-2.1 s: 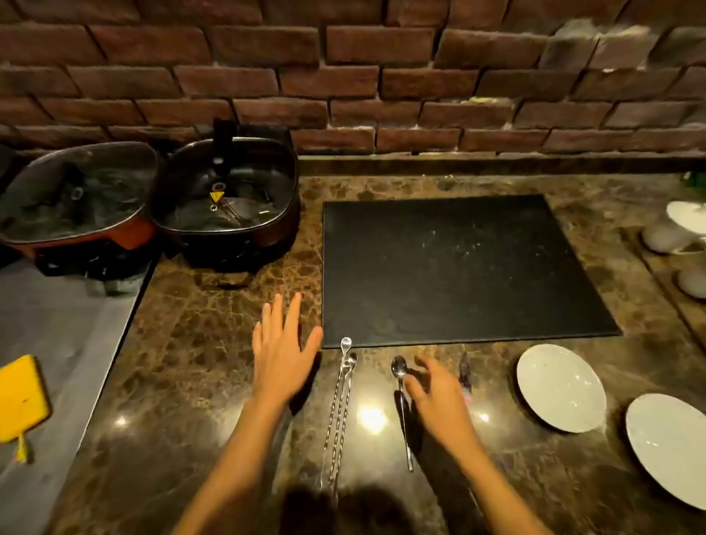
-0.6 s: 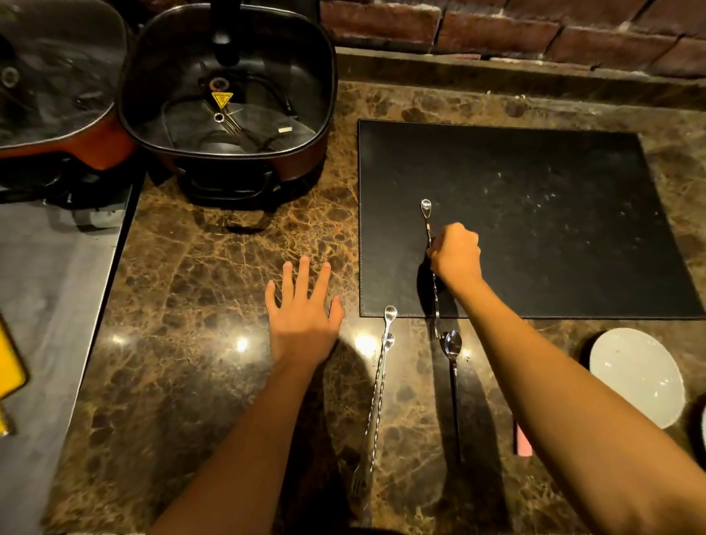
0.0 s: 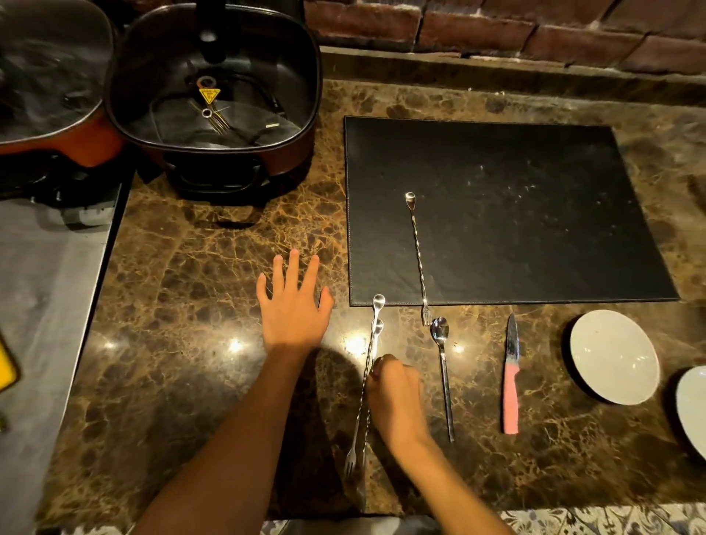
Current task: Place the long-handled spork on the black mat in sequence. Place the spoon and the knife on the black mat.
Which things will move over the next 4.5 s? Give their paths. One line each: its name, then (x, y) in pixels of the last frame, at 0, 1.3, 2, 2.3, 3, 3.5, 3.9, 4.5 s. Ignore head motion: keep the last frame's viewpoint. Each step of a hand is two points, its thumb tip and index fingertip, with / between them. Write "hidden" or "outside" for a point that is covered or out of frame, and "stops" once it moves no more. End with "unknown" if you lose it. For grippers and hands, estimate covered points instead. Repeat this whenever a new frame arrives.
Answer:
long twisted metal spork: (368, 399) (394, 265) stops
long twisted metal spork: (365, 382) (365, 382) (359, 262) stops
metal spoon: (445, 375) (445, 375) hidden hidden (458, 375) (471, 256) stops
pink-handled knife: (511, 374) (511, 374) (511, 374) (511, 374) (511, 374) (511, 374) (511, 374) (547, 326)
left hand: (323, 287)/(309, 258) (321, 289)/(308, 258) (318, 288)/(308, 260) (319, 290)/(310, 261) (432, 400)/(447, 364) (441, 406)/(452, 368) (441, 407)/(448, 373) (485, 385)/(492, 349)
right hand: (380, 382)/(377, 384) (378, 341)/(384, 347) (369, 239)/(370, 246) (367, 237)/(372, 242) (461, 373)/(463, 378) (473, 253)/(478, 253) (490, 264)/(497, 271) (519, 337)/(533, 355)

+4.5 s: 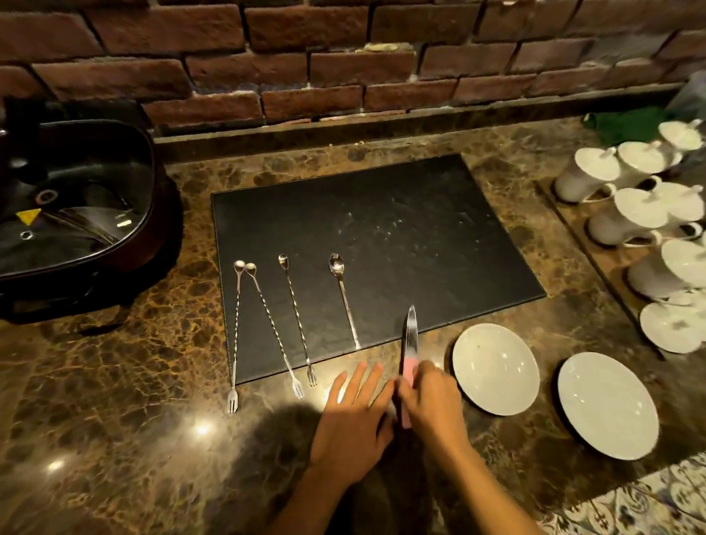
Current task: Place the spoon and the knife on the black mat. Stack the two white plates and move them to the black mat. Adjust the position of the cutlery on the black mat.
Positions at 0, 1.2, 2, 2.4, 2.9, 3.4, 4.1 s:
pink-handled knife: (410, 362) (395, 289) stops
white plate: (608, 405) (585, 406) (494, 370) (492, 353) (492, 268) stops
left hand: (384, 430)/(389, 389) (576, 416)/(567, 406) (475, 389)/(478, 384) (468, 368)/(471, 355) (463, 278)/(468, 279) (323, 325)/(325, 315) (166, 369)/(153, 348)
right hand: (398, 375)/(410, 392) (634, 391)/(627, 385) (526, 346)/(516, 343) (524, 331)/(524, 338) (522, 256)/(516, 262) (509, 254)/(500, 246) (236, 318)/(241, 324)

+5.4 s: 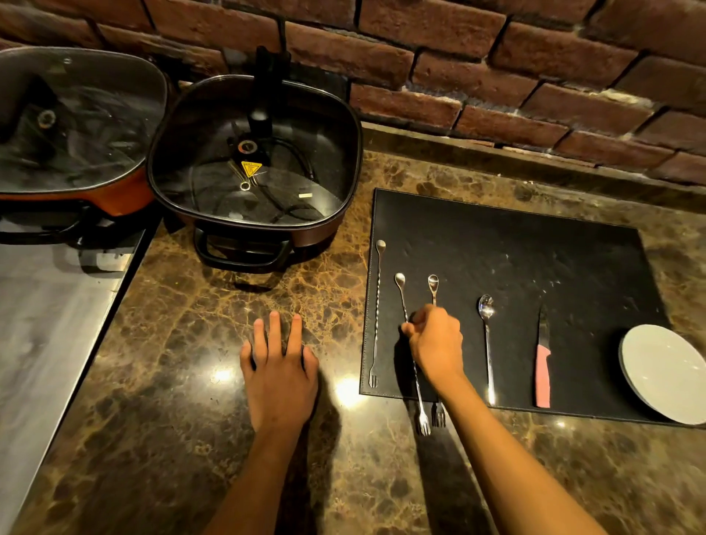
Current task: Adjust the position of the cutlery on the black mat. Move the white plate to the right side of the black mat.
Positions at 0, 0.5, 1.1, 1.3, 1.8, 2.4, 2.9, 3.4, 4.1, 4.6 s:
long twisted metal spork: (436, 349) (436, 349) (437, 349) (432, 346) (418, 319) stops
long twisted metal spork: (413, 352) (396, 321) (395, 314) stops
metal spoon: (488, 347) (488, 347) (488, 347) (488, 347) (488, 347) (488, 348) (469, 327) stops
pink-handled knife: (543, 355) (543, 355) (543, 355) (543, 355) (543, 355) (543, 355) (543, 355) (548, 356) (526, 330) (549, 338)
left hand: (303, 350)/(292, 319) (304, 349)/(290, 319) (304, 349)/(291, 320) (304, 351)/(290, 320) (303, 351)/(289, 320) (455, 451)/(472, 406) (477, 474)/(478, 426) (505, 501)/(507, 448) (532, 508)/(529, 450) (632, 407)/(623, 366)
right hand: (407, 325)/(412, 328) (404, 301)/(405, 304) (431, 318)/(440, 326) (440, 334)/(440, 336) (424, 304)/(426, 306) (490, 351)/(499, 355) (476, 330)/(480, 333) (541, 368)/(555, 370) (515, 347)/(525, 340) outside

